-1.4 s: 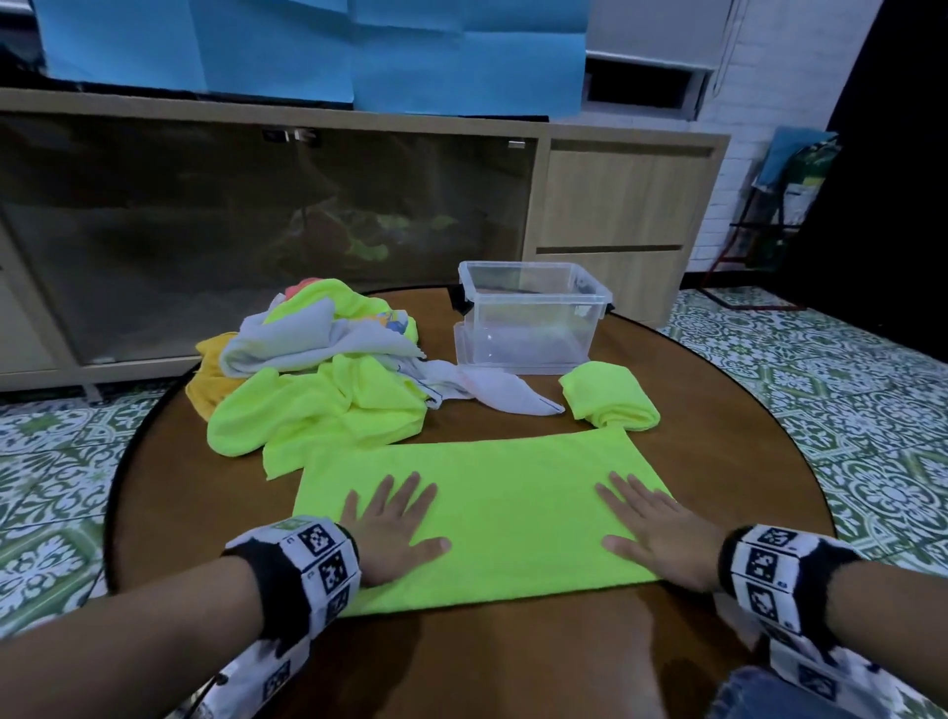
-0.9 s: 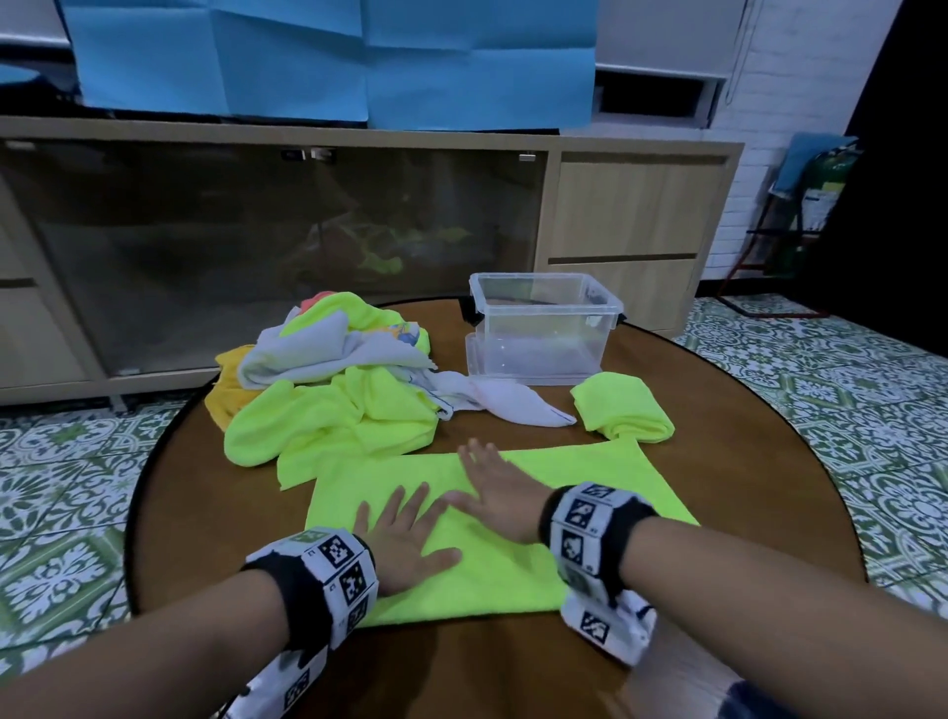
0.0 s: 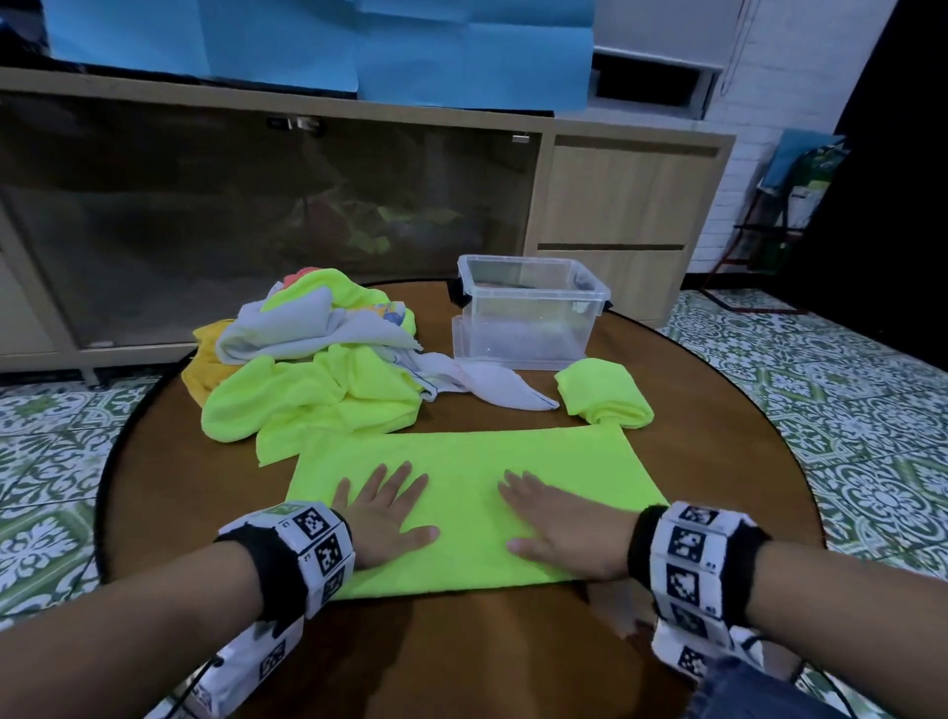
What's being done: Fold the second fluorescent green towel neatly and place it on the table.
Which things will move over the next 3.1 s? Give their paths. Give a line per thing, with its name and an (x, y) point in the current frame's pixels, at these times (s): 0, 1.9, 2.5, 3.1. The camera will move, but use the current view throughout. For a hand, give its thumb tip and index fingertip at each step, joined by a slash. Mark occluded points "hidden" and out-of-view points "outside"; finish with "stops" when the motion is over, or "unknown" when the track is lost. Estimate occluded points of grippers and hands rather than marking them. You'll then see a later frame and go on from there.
fluorescent green towel: (474, 508) (474, 508) (479, 509) (485, 485)
left hand: (437, 532)/(421, 474) (483, 485)/(471, 444) (426, 528)/(415, 482) (443, 492)/(446, 487)
right hand: (498, 545)/(502, 484) (498, 469)/(491, 437) (578, 452)/(594, 433) (467, 538)/(508, 523)

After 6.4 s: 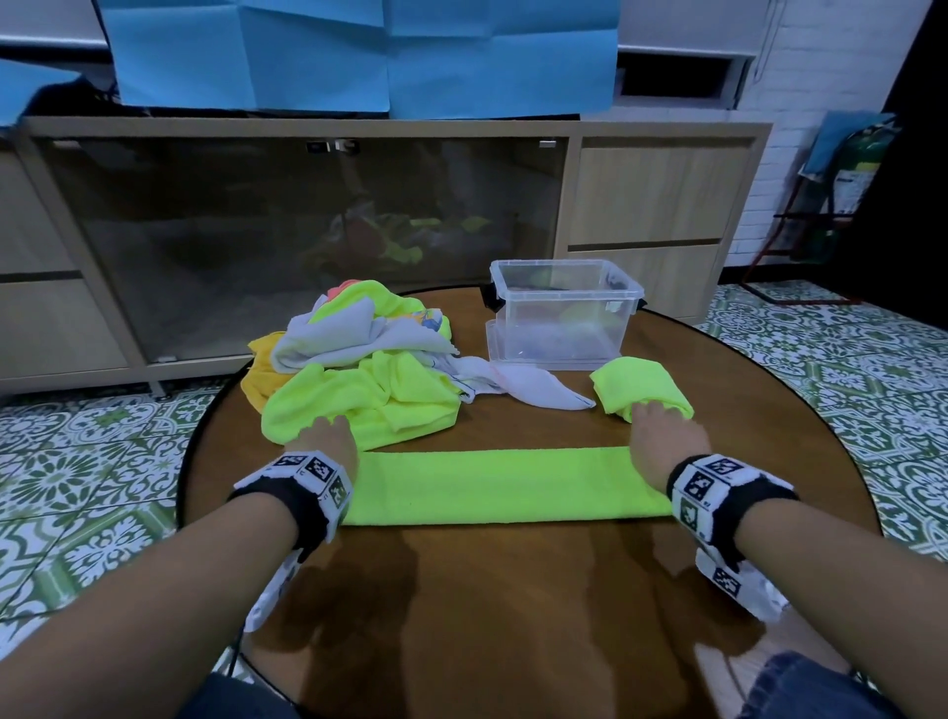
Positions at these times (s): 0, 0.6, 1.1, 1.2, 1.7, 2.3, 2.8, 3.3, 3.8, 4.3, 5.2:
fluorescent green towel: (501, 485) (512, 488) (503, 486) (502, 485) (516, 421) (512, 455) (510, 474) (510, 474) (511, 473) (497, 475) (495, 471)
left hand: (344, 449)/(332, 430) (492, 495)/(474, 455) (430, 513)/(429, 461) (385, 498)/(427, 464) (369, 390)/(351, 370) (349, 421)/(336, 407) (492, 441)/(477, 419) (451, 479)/(432, 438) (437, 481)/(416, 441) (442, 511)/(425, 446) (394, 456)/(387, 455)
right hand: (646, 434)/(639, 412) (557, 496)/(564, 457) (555, 517)/(557, 452) (544, 526)/(537, 463) (661, 423)/(671, 415) (665, 413)/(671, 417) (539, 485)/(544, 448) (568, 481)/(580, 446) (595, 439)/(617, 400) (568, 512)/(563, 456) (603, 489)/(593, 473)

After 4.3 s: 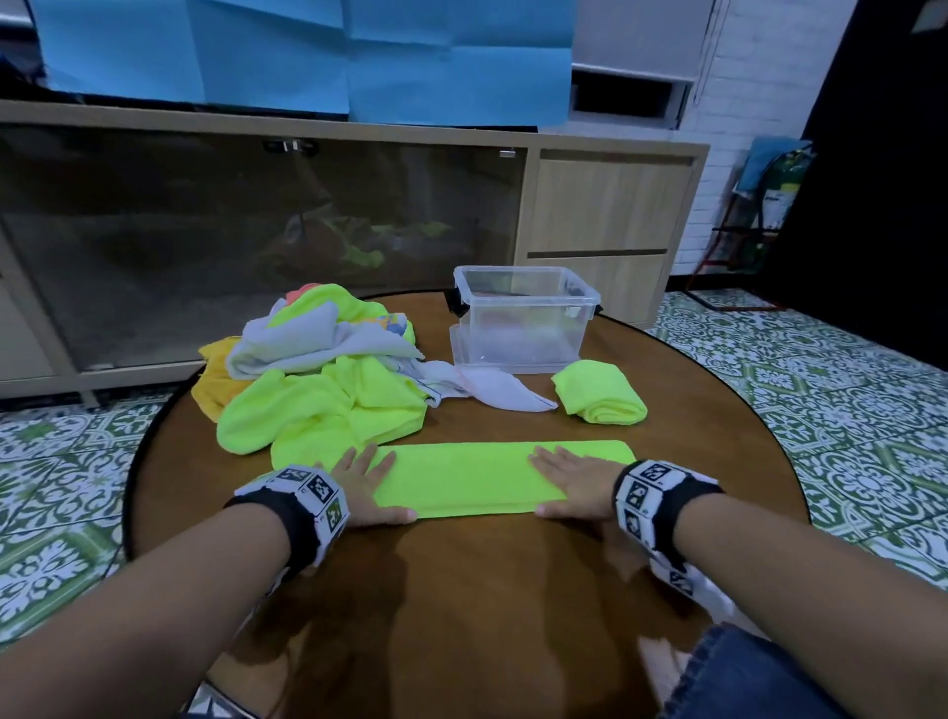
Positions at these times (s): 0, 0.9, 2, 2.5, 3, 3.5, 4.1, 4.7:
left hand: (411, 515)/(392, 452) (361, 462)/(354, 462) (327, 473)/(339, 459) (316, 502)/(332, 489) (474, 477)/(471, 441) (408, 488)/(388, 449) (462, 470)/(450, 431) (369, 487)/(340, 453)
right hand: (534, 511)/(528, 456) (567, 487)/(557, 473) (613, 481)/(595, 458) (615, 496)/(605, 463) (499, 480)/(502, 441) (545, 483)/(557, 445) stops

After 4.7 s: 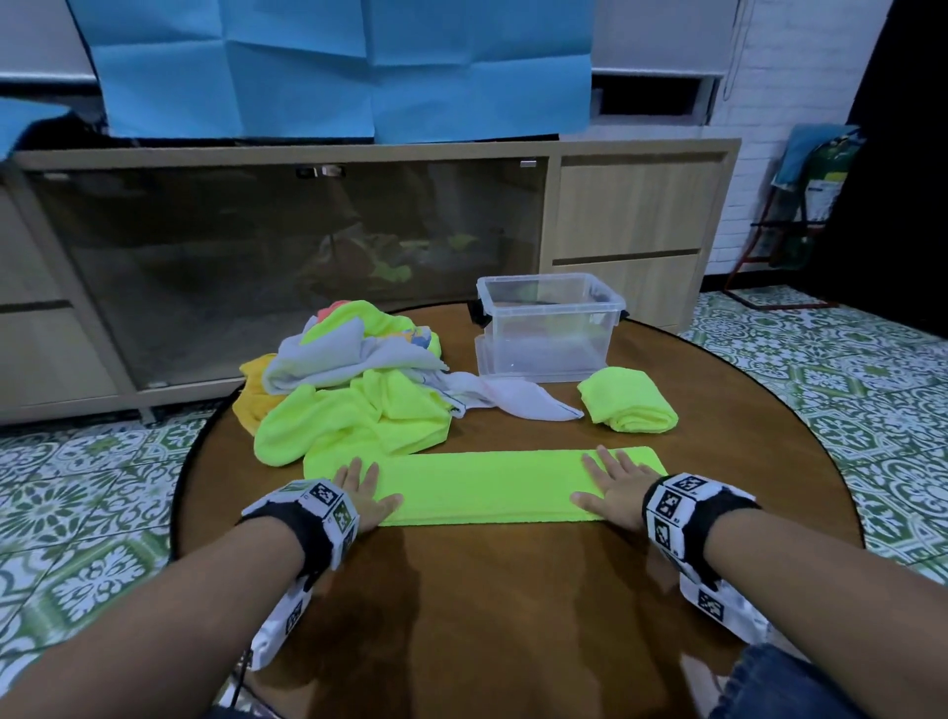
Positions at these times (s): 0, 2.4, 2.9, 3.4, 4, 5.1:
fluorescent green towel: (486, 486) (479, 490) (473, 493) (488, 493) (506, 485) (494, 494)
right hand: (572, 495)/(586, 456) (481, 476)/(496, 444) (475, 501)/(485, 460) (586, 491)/(604, 456) (395, 516)/(401, 470) (444, 498)/(461, 452)

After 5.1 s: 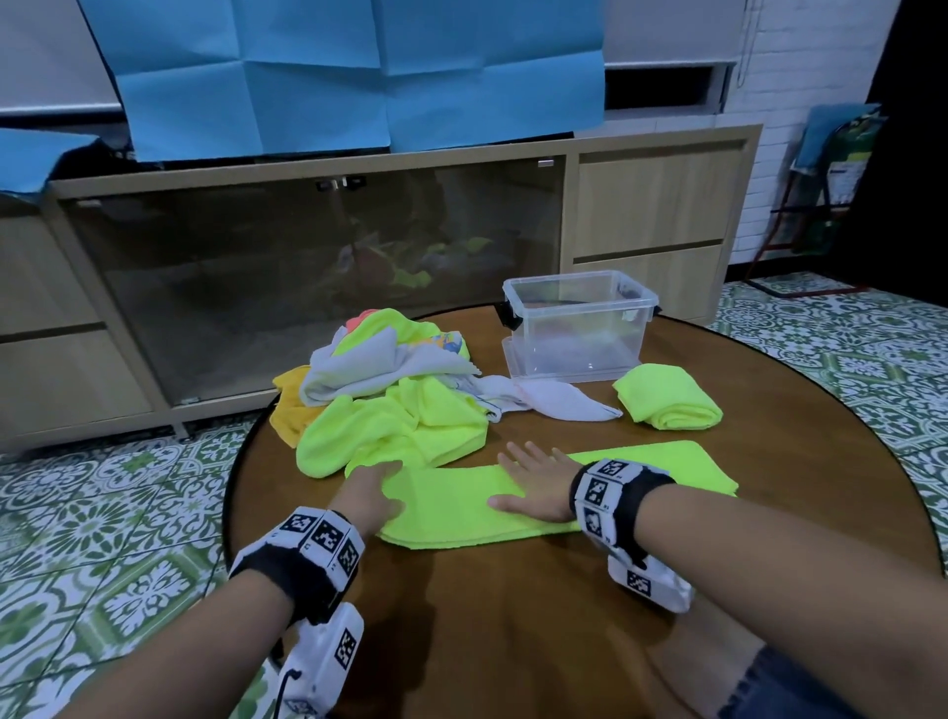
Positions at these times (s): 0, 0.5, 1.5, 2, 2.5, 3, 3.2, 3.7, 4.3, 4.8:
fluorescent green towel: (541, 497) (554, 494) (586, 491) (583, 490) (580, 494) (585, 490) (586, 491) (595, 488) (584, 490) (577, 487)
left hand: (399, 503)/(397, 459) (475, 463)/(461, 428) (516, 471)/(512, 429) (536, 468)/(523, 455) (523, 495)/(510, 459) (487, 481)/(455, 451) (483, 479)/(460, 503) (486, 482)/(467, 430) (500, 484)/(473, 435) (527, 457)/(522, 426)
right hand: (491, 503)/(502, 455) (563, 486)/(569, 442) (593, 499)/(600, 455) (592, 499)/(599, 455) (574, 483)/(558, 437) (534, 506)/(521, 471) (533, 503)/(525, 473) (520, 503)/(507, 464) (535, 468)/(525, 468) (549, 400)/(534, 448)

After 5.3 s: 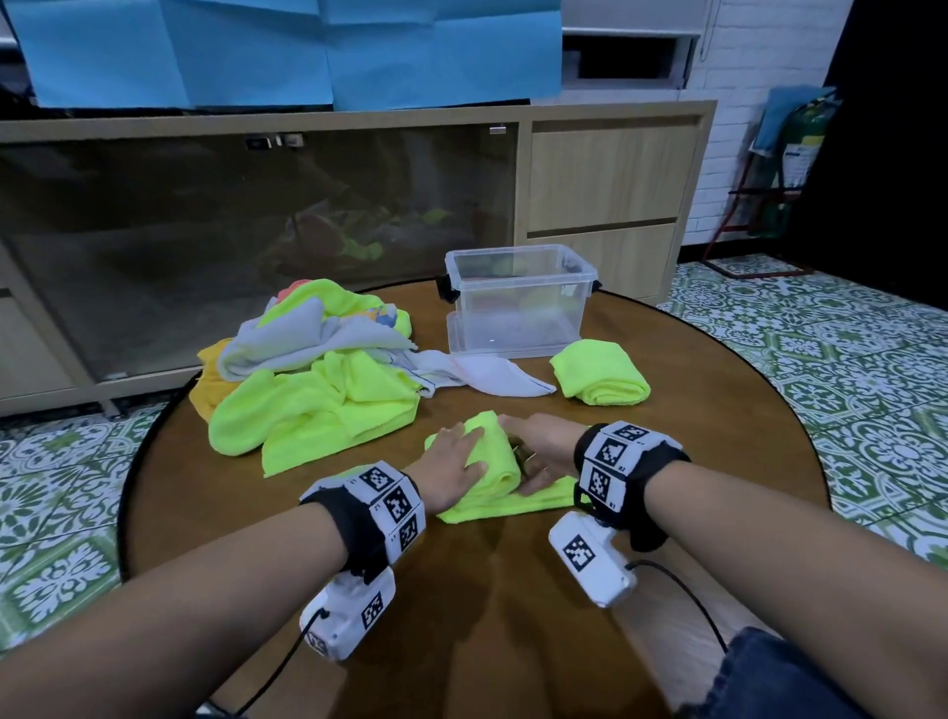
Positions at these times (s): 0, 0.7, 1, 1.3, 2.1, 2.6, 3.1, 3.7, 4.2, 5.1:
fluorescent green towel: (501, 474) (535, 468) (529, 467) (521, 470) (484, 474) (483, 477) (516, 472) (513, 474) (508, 470) (481, 473)
left hand: (482, 462)/(476, 427) (529, 490)/(521, 434) (504, 490)/(501, 437) (488, 438)/(475, 408) (449, 440)/(427, 415) (457, 459)/(443, 423) (520, 496)/(511, 437) (498, 468)/(486, 433) (483, 478)/(475, 438) (445, 457)/(448, 463)
right hand: (495, 421)/(496, 449) (566, 462)/(597, 459) (573, 453)/(596, 442) (573, 439)/(585, 406) (472, 445)/(461, 453) (467, 453)/(461, 465) (575, 455)/(599, 452) (561, 465)/(579, 449) (555, 435)/(581, 430) (465, 430)/(465, 421)

